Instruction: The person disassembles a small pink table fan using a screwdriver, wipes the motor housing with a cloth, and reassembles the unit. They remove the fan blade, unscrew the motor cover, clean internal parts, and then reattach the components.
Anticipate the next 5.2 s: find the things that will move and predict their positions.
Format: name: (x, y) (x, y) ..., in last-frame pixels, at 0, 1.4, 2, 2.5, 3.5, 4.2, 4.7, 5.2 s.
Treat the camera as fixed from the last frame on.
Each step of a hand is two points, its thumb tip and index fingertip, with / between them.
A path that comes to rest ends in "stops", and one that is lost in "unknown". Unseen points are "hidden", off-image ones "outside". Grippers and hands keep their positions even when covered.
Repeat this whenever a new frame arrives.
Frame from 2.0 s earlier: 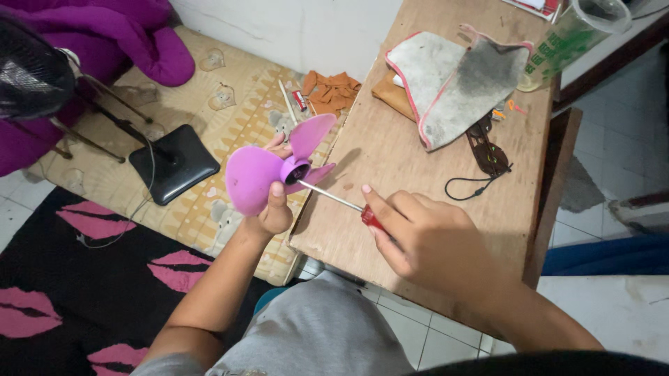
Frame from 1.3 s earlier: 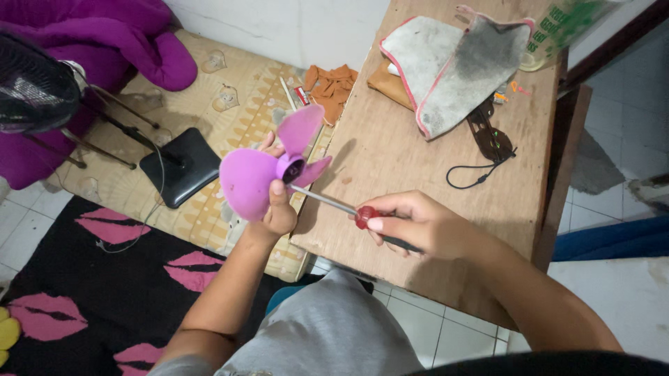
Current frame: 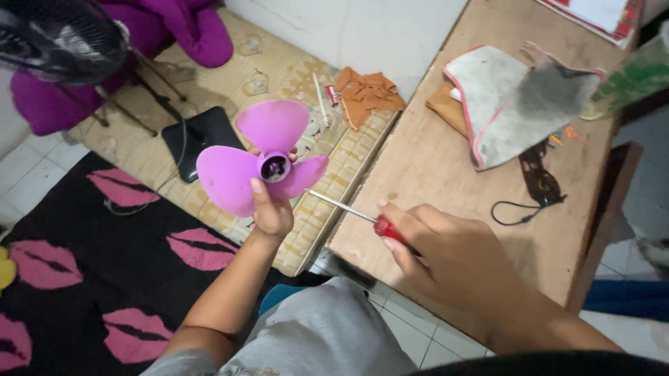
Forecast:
pink three-blade fan propeller: (272, 166) (166, 222) (150, 199) (167, 217) (66, 198) (43, 140) (35, 113) (21, 99)
red-handled screwdriver: (374, 221) (244, 239) (452, 195) (280, 167) (89, 135) (66, 137) (61, 129) (67, 102)
pink and white table fan body with exposed motor: hidden (55, 65) (55, 65) (55, 65) (55, 65) (55, 65) (83, 59) (59, 62)
left hand: (254, 181)/(265, 149) (175, 232)/(157, 204) (131, 208)/(146, 190) (146, 218)/(160, 206) (32, 203)/(47, 193) (86, 130)/(85, 145) (141, 87)/(126, 77) (119, 92)/(111, 87)
right hand: (391, 246)/(382, 208) (265, 253)/(245, 225) (444, 202)/(456, 192) (298, 184)/(312, 161) (87, 162)/(96, 151) (67, 145)/(73, 138) (55, 130)/(57, 122) (52, 103)/(58, 98)

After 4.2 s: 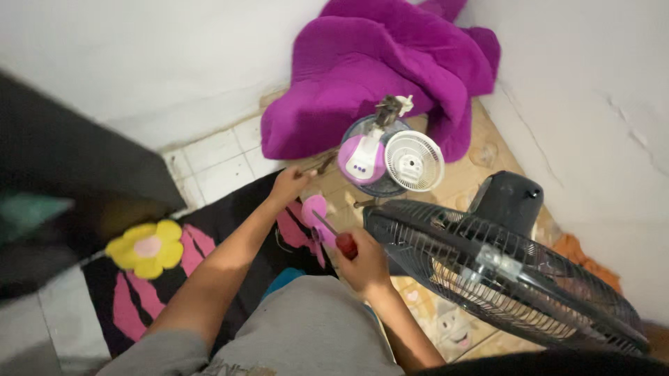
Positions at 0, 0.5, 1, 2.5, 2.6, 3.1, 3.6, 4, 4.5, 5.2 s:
pink three-blade fan propeller: (318, 230) (343, 240) (350, 237) outside outside outside outside outside outside outside
red-handled screwdriver: (339, 238) (373, 280) (404, 270) (457, 374) outside outside outside outside outside outside
pink and white table fan body with exposed motor: (373, 138) (374, 138) (359, 138) outside outside outside outside outside outside outside
left hand: (315, 174)/(302, 180) (378, 149)/(367, 128) (358, 146)/(351, 134) (260, 338)/(243, 320) (285, 349)/(269, 329) outside outside outside outside outside
right hand: (336, 247)/(343, 241) (363, 270)/(373, 271) (384, 254)/(396, 258) outside/(456, 375) outside outside outside outside outside outside

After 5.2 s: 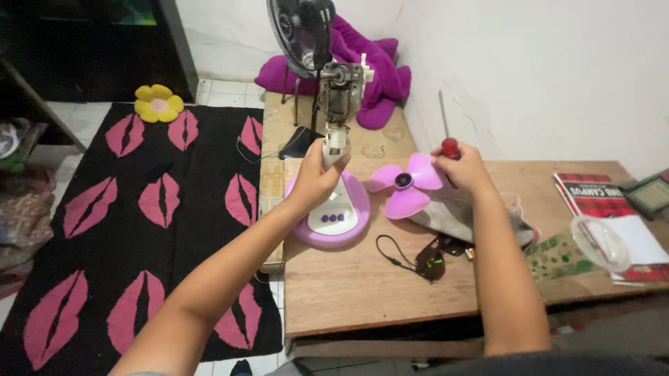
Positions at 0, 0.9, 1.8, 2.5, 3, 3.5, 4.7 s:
red-handled screwdriver: (448, 141) (433, 129) (416, 110) (412, 122) (407, 130) (408, 115) (412, 133)
pink and white table fan body with exposed motor: (334, 154) (340, 151) (335, 155) (337, 153) (339, 152) (341, 151) (350, 160)
left hand: (346, 157)/(337, 148) (354, 152)/(340, 143) (347, 158)/(343, 157) (350, 158)/(345, 155) (356, 154)/(347, 153) (360, 155)/(349, 141) (367, 164)/(350, 153)
right hand: (434, 159)/(435, 154) (423, 136)/(430, 128) (425, 128)/(422, 96) (424, 133)/(415, 106) (421, 140)/(412, 114) (421, 131)/(413, 105) (427, 147)/(420, 117)

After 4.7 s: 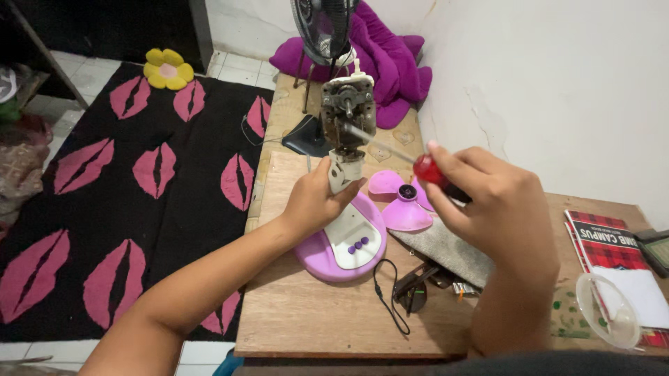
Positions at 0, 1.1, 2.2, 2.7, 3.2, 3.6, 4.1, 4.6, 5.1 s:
red-handled screwdriver: (416, 163) (346, 225) (353, 224) (402, 171) (411, 160) (390, 170) (379, 190) (364, 195) (435, 219)
pink and white table fan body with exposed motor: (344, 175) (347, 197) stops
left hand: (362, 184)/(345, 167) (351, 220)/(341, 183) stops
right hand: (431, 183)/(428, 147) (334, 244)/(355, 230) (355, 242)/(372, 218) (421, 194)/(422, 157) (437, 175)/(427, 144) (426, 183)/(407, 146) (403, 224)/(411, 185) (382, 229)/(399, 190) (447, 259)/(473, 234)

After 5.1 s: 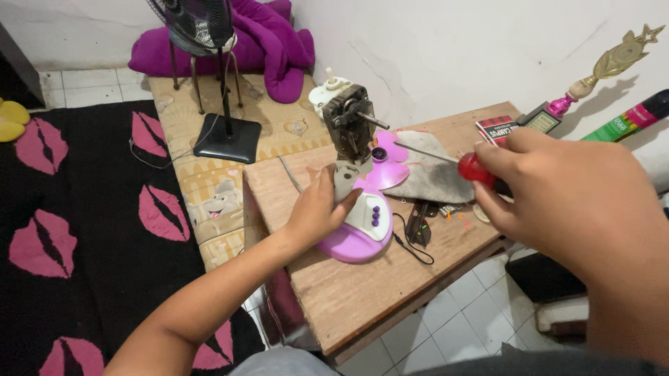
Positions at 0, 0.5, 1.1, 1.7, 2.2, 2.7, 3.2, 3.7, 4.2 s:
red-handled screwdriver: (462, 164) (439, 187) (444, 170) (446, 156) (442, 142) (453, 163) stops
pink and white table fan body with exposed motor: (346, 175) (345, 175) (346, 174) (334, 180) (326, 177) (325, 176) (325, 179) (324, 174) (322, 157)
gray cloth with pink trim: (431, 171) (431, 171) (431, 171) (431, 171) (431, 171) (429, 166) (462, 169) (571, 151) (394, 228)
left hand: (358, 193)/(337, 166) (358, 191)/(336, 165) (358, 192)/(333, 165) (349, 194)/(329, 172) (346, 195)/(330, 172) (343, 193)/(329, 168) (344, 195)/(330, 169) (345, 192)/(329, 166) (349, 190)/(334, 165)
right hand: (484, 188)/(491, 164) (446, 202)/(450, 170) (458, 196)/(464, 165) (445, 163)/(455, 168) (432, 160)/(441, 153) (449, 176)/(446, 169) (469, 165)/(474, 163) (578, 118)/(560, 98) (389, 177)/(386, 155)

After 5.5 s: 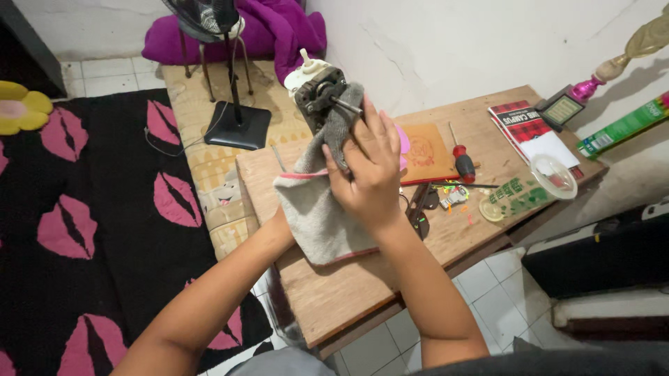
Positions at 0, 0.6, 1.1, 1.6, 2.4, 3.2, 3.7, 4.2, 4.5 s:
pink and white table fan body with exposed motor: (322, 131) (330, 133) (331, 158) (324, 147) (324, 136) (332, 166) (328, 157) (331, 159) (333, 164)
gray cloth with pink trim: (322, 188) (321, 195) (348, 195) (340, 198) (343, 208) (373, 198) (355, 191) (349, 202) (409, 133)
left hand: (336, 188)/(343, 170) (342, 189)/(345, 161) (333, 175)/(324, 158) (319, 162)/(341, 167) (337, 178)/(331, 163) (343, 191)/(319, 161) stops
right hand: (328, 149)/(339, 130) (336, 163)/(344, 146) (379, 164)/(391, 148) (361, 160)/(374, 140) (340, 142)/(346, 111) (403, 139)/(384, 126) (382, 139)/(379, 121) (375, 140)/(372, 130) (459, 88)/(461, 64)

